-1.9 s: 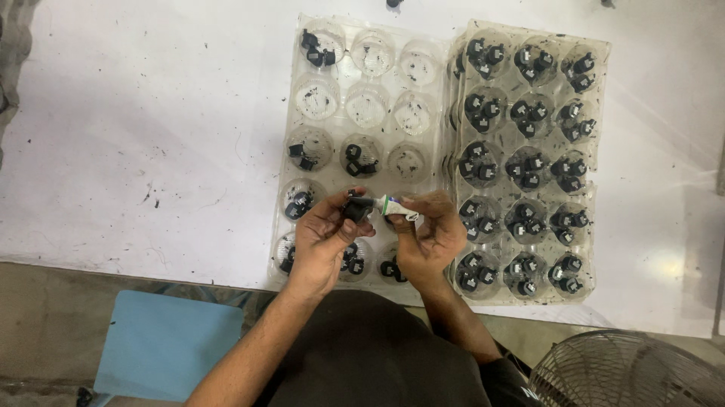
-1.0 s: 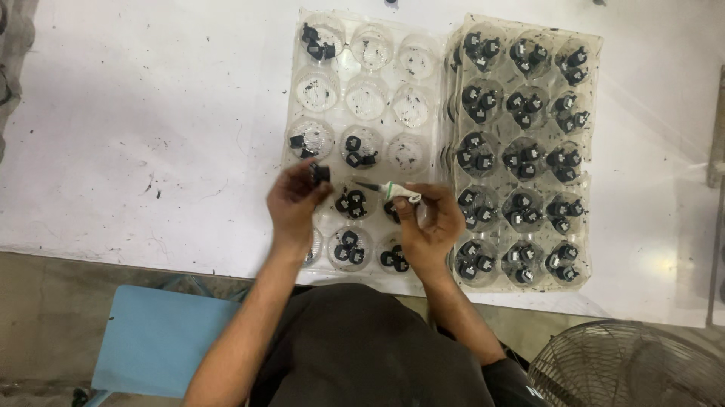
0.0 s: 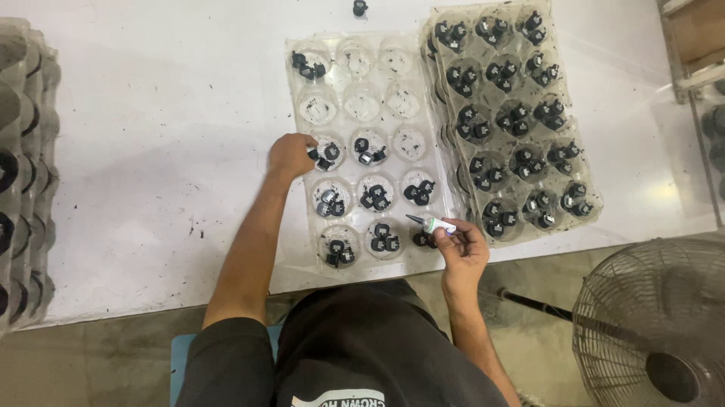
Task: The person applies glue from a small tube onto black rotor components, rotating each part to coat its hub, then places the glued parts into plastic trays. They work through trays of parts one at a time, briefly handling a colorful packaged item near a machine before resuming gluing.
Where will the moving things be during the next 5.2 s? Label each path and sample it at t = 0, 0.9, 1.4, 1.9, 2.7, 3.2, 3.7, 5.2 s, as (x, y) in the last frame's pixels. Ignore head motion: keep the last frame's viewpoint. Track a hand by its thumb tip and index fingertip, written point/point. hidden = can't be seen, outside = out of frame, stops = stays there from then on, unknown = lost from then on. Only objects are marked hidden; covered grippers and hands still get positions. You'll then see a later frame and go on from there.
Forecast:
small glue tube: (436, 225) (418, 197) (418, 198) (413, 204) (404, 205) (403, 199) (402, 199) (451, 195)
black rotor: (314, 154) (339, 157) (370, 181) (369, 187) (358, 188) (368, 196) (368, 199) (311, 149)
left hand: (309, 159)/(317, 145) (348, 165)/(340, 147) (377, 193)/(371, 162) (377, 199)/(370, 168) (369, 201)/(357, 172) (368, 207)/(369, 184) (361, 207)/(370, 190) (331, 169)/(320, 157)
right hand: (440, 232)/(447, 222) (422, 205)/(434, 194) (420, 207)/(438, 209) (416, 206)/(431, 214) (406, 207)/(421, 214) (406, 205)/(423, 207) (406, 205)/(418, 207) (453, 201)/(467, 194)

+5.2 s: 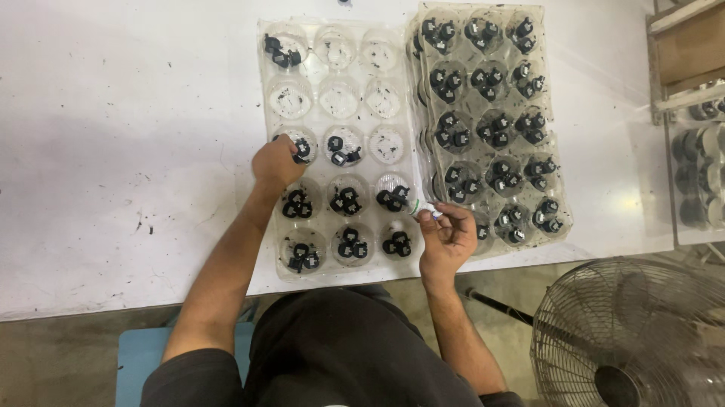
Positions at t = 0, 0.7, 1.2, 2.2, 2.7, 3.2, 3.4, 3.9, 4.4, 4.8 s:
small glue tube: (424, 208) (403, 193) (403, 203) (399, 213) (405, 213) (402, 212) (403, 212) (398, 204) (429, 204) (428, 209)
black rotor: (299, 158) (333, 156) (349, 177) (351, 188) (360, 202) (364, 209) (363, 209) (357, 206) (290, 163) (290, 160)
left hand: (303, 164)/(292, 150) (346, 174)/(333, 137) (355, 191)/(352, 154) (358, 203)/(351, 166) (359, 211)/(364, 179) (357, 216)/(370, 192) (354, 215)/(368, 191) (348, 210)/(359, 188) (297, 169)/(282, 158) (301, 166)/(280, 168)
right hand: (425, 215)/(440, 208) (406, 205)/(424, 198) (404, 205)/(423, 207) (410, 215)/(418, 218) (405, 217)/(426, 216) (405, 216)/(422, 218) (404, 216)/(422, 217) (402, 211)/(418, 206) (430, 212)/(449, 206) (431, 216)/(450, 209)

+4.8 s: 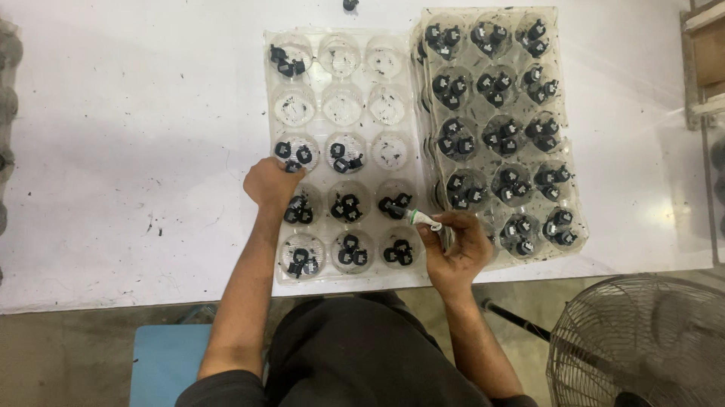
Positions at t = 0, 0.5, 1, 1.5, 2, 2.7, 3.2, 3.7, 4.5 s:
small glue tube: (421, 218) (427, 214) (436, 214) (450, 223) (430, 226) (412, 238) (419, 240) (415, 240) (421, 236)
black rotor: (336, 150) (336, 150) (336, 150) (338, 162) (341, 178) (364, 212) (368, 213) (369, 214) (379, 227)
left hand: (305, 172)/(286, 174) (305, 175)/(282, 175) (331, 152)/(313, 153) (343, 147)/(341, 141) (350, 196)/(339, 157) (370, 227)/(364, 196) (379, 231)/(370, 196) (375, 229)/(372, 197) (373, 238)/(385, 213)
right hand: (425, 226)/(444, 218) (430, 222)/(448, 213) (438, 224)/(454, 216) (450, 230)/(464, 217) (430, 234)/(446, 226) (411, 237)/(431, 247) (425, 239)/(437, 250) (416, 241)/(435, 246) (420, 238)/(441, 243)

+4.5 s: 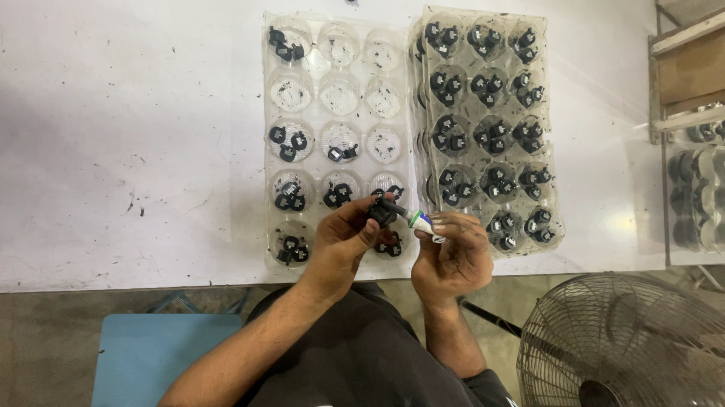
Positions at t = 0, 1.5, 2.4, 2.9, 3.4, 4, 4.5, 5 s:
small glue tube: (423, 223) (451, 223) (435, 168) (427, 187) (427, 192) (432, 185) (429, 187) (421, 183)
black rotor: (383, 211) (332, 132) stops
black rotor: (335, 153) hidden (377, 131) (381, 153) (380, 156) (385, 169) (389, 178) (380, 175)
left hand: (376, 223)/(387, 199) (337, 166)/(324, 155) (379, 145)/(380, 107) (383, 171)/(386, 129) (384, 174)/(384, 132) (384, 181)/(386, 148) (380, 185)/(395, 166) (369, 178)/(385, 162)
right hand: (420, 225)/(443, 229) (452, 232)/(470, 220) (434, 177)/(454, 175) (427, 187)/(444, 195) (428, 190)/(444, 200) (430, 187)/(451, 191) (431, 190)/(448, 194) (426, 188)/(445, 188)

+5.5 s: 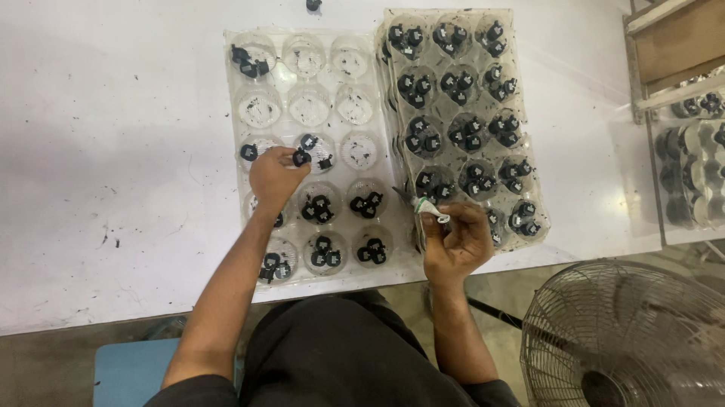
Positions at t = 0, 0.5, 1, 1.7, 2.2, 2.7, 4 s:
small glue tube: (428, 208) (432, 211) (436, 218) (361, 217) (326, 236) (317, 243) (328, 240)
black rotor: (325, 163) (325, 163) (329, 153) (266, 203) (266, 221) (266, 226) (293, 232)
left hand: (307, 165)/(293, 154) (311, 173)/(294, 165) (322, 167)/(320, 154) (287, 213)/(272, 181) (288, 227)/(282, 193) (290, 235)/(282, 200) (296, 239)/(308, 217)
right hand: (427, 214)/(448, 210) (431, 218)/(452, 213) (437, 226)/(453, 219) (364, 227)/(375, 217) (330, 241)/(340, 240) (326, 242)/(332, 247) (332, 240)/(346, 244)

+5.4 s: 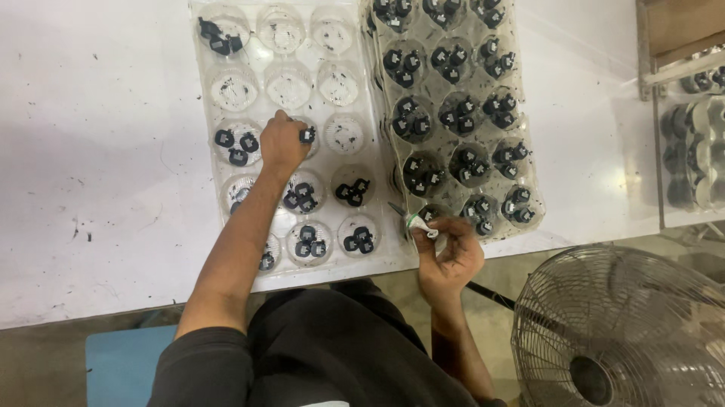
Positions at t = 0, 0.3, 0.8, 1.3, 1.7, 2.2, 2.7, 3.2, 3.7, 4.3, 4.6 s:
small glue tube: (418, 223) (419, 212) (370, 210) (366, 223) (361, 221) (334, 221) (341, 218) (345, 215) (360, 223) (358, 226) (359, 236)
left hand: (307, 143)/(306, 126) (250, 129)/(248, 121) (244, 190)/(234, 196) (242, 176)/(242, 177) (239, 216)/(234, 198) (243, 209)/(229, 204) (230, 206)/(233, 187) (225, 199)/(221, 187) (217, 180)/(205, 114) (214, 149)/(177, 106) (210, 125)/(182, 90)
right hand: (417, 231)/(435, 225) (417, 220)/(434, 213) (373, 219)/(387, 209) (366, 231)/(380, 222) (362, 228)/(375, 220) (337, 229)/(348, 218) (343, 226)/(352, 215) (346, 223)/(357, 212) (361, 230)/(372, 220) (358, 234)/(371, 223) (357, 242)/(370, 233)

